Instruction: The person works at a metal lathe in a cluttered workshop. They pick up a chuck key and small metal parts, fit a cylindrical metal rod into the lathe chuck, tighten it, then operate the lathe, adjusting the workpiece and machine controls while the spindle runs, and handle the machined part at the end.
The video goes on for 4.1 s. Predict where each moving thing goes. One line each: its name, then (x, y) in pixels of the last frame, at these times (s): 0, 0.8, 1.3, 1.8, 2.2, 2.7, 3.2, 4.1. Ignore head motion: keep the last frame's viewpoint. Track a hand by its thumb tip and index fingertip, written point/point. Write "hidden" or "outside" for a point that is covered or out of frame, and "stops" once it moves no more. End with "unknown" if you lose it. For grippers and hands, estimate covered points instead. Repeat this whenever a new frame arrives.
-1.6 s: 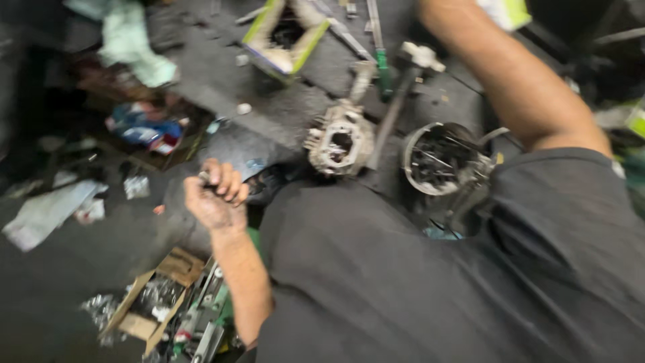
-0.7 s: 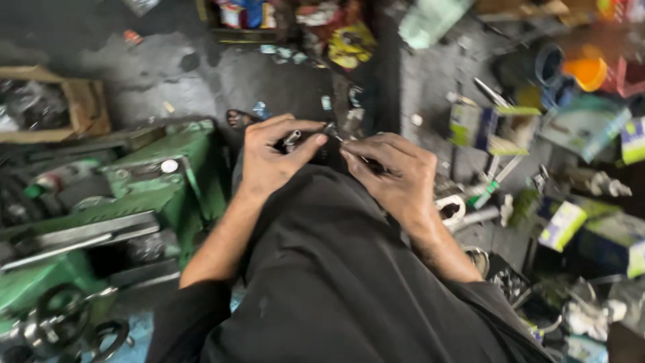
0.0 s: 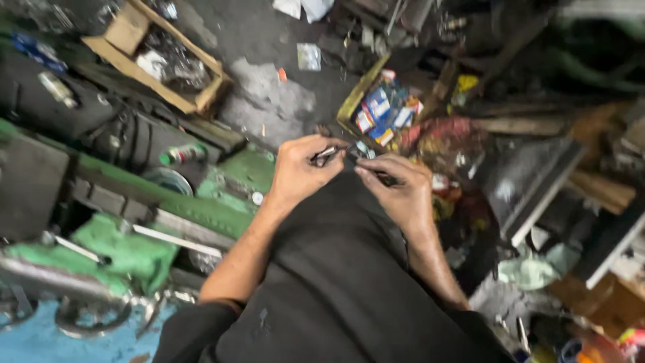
thin metal valve rod: (359, 159) outside outside hidden hidden hidden hidden hidden
small cylindrical metal sleeve: (324, 154) outside outside outside outside outside outside hidden
left hand: (340, 155)/(343, 141) outside outside outside outside outside outside outside
right hand: (360, 169)/(362, 160) outside outside outside outside outside outside outside

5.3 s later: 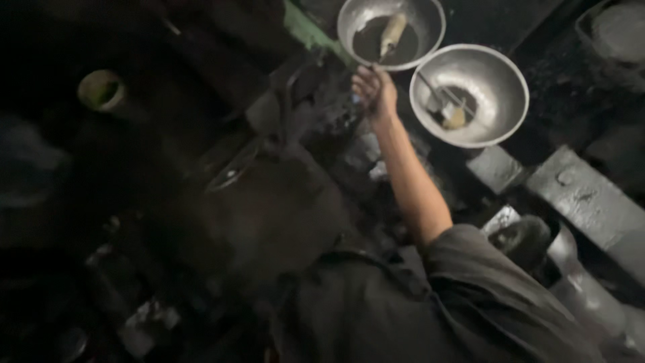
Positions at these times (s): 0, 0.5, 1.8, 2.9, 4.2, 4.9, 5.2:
thin metal valve rod: (373, 70) (334, 168) (335, 264) outside outside outside outside
small cylindrical metal sleeve: hidden hidden (349, 257) outside outside outside outside
left hand: (288, 298)/(284, 299) (252, 244)/(248, 243) (345, 259)/(348, 263) (360, 354)/outside outside outside outside
right hand: (373, 68)/(363, 71) (329, 157)/(324, 160) (326, 261)/(338, 269) outside outside outside outside

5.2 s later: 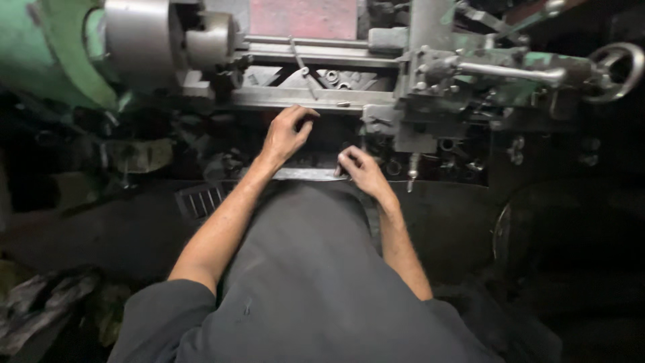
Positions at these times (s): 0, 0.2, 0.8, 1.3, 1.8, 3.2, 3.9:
thin metal valve rod: (341, 166) (330, 152) hidden hidden (336, 102) (307, 108) (314, 131)
T-handle chuck key: (304, 71) (304, 71) (305, 70) (265, 100) hidden outside outside
round steel lathe chuck: (163, 45) (163, 45) (163, 45) (163, 45) (163, 45) (190, 47) (199, 53)
left hand: (310, 124)/(314, 115) (284, 153)/(283, 149) (270, 172)/(267, 170) (273, 114)/(270, 90) unknown
right hand: (340, 158)/(340, 162) (329, 150)/(328, 149) (313, 84)/(322, 77) (284, 96)/(294, 82) (351, 97)/(331, 75) (304, 107)/(309, 92) (307, 129)/(311, 118)

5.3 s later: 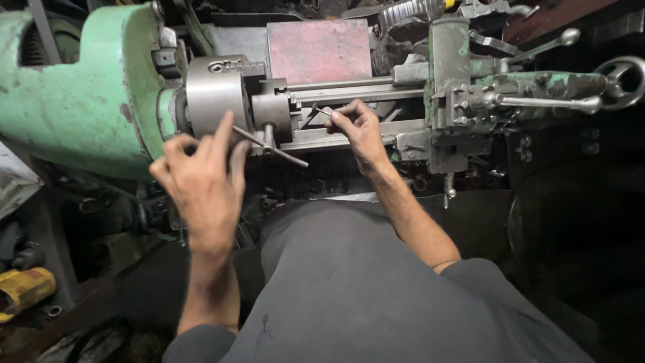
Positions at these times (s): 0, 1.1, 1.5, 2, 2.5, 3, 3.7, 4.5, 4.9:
thin metal valve rod: (324, 112) (325, 127) (328, 119) (313, 104) (310, 105) stops
T-handle chuck key: (269, 147) (269, 146) (266, 146) (269, 145) (281, 147) (264, 144) (267, 140) (290, 125) (295, 123)
left hand: (253, 145)/(236, 112) (267, 174)/(230, 131) (274, 170)/(219, 108) (289, 150)/(246, 99) (299, 165)/(274, 124) (274, 153)/(248, 130) (242, 154)/(263, 127) (272, 158)/(291, 114) (293, 135)/(287, 123)
right hand: (334, 114)/(338, 116) (334, 129)/(336, 129) (334, 124)/(332, 115) (325, 106)/(317, 101) (327, 104)/(316, 98) (322, 102)/(312, 96) (322, 105)/(312, 98) (321, 106)/(316, 97) (322, 113)/(323, 94)

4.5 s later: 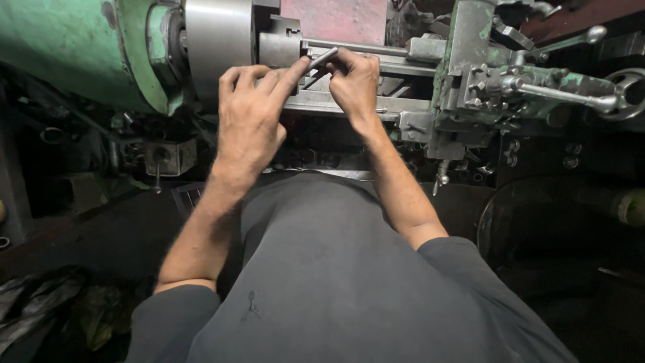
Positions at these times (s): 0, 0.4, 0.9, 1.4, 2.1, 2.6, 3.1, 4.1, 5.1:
T-handle chuck key: (297, 73) (304, 71) (291, 56) (280, 52) (299, 77) (293, 75) (291, 93) (279, 121) (348, 153)
round steel lathe chuck: (236, 44) (236, 44) (236, 44) (236, 44) (236, 44) (234, 51) (237, 53) (246, 54) (239, 54)
left hand: (272, 108)/(301, 59) (299, 86)/(294, 70) (291, 62)/(279, 71) (289, 52)/(277, 69) (290, 98)/(293, 73) (253, 107)/(294, 70) (254, 115)/(288, 88) (265, 131)/(276, 126) (185, 143)/(156, 137)
right hand: (330, 65)/(326, 54) (329, 72)/(335, 51) (314, 66)/(319, 59) (315, 66)/(320, 60) (328, 66)/(333, 34) (307, 72)/(308, 63) (335, 85)/(322, 75) (290, 120)/(301, 110) (347, 137)/(347, 148)

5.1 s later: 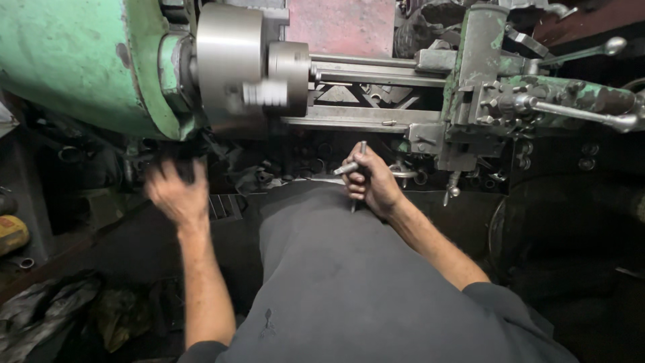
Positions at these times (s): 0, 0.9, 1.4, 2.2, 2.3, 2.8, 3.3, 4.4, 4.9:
T-handle chuck key: (357, 169) (398, 137) (390, 38) (376, 61) (380, 68) (372, 118) (372, 107) (364, 77) (391, 81)
lathe switch lever: (171, 196) (171, 196) (172, 180) (165, 183) (162, 184) (171, 195) (171, 195) (166, 184) hidden
left hand: (196, 160)/(168, 155) (210, 106)/(190, 92) (185, 168)/(172, 162) (201, 169)/(149, 158) (199, 179)/(149, 164) (221, 151)/(214, 140) (231, 138)/(208, 124) (198, 175)/(144, 162) (205, 161)/(179, 157)
right hand: (356, 154)/(356, 164) (392, 129)/(386, 125) (379, 45)/(380, 35) (369, 73)/(367, 59) (370, 76)/(371, 64) (374, 131)/(373, 120) (369, 116)/(369, 103) (366, 87)/(364, 66) (386, 91)/(390, 76)

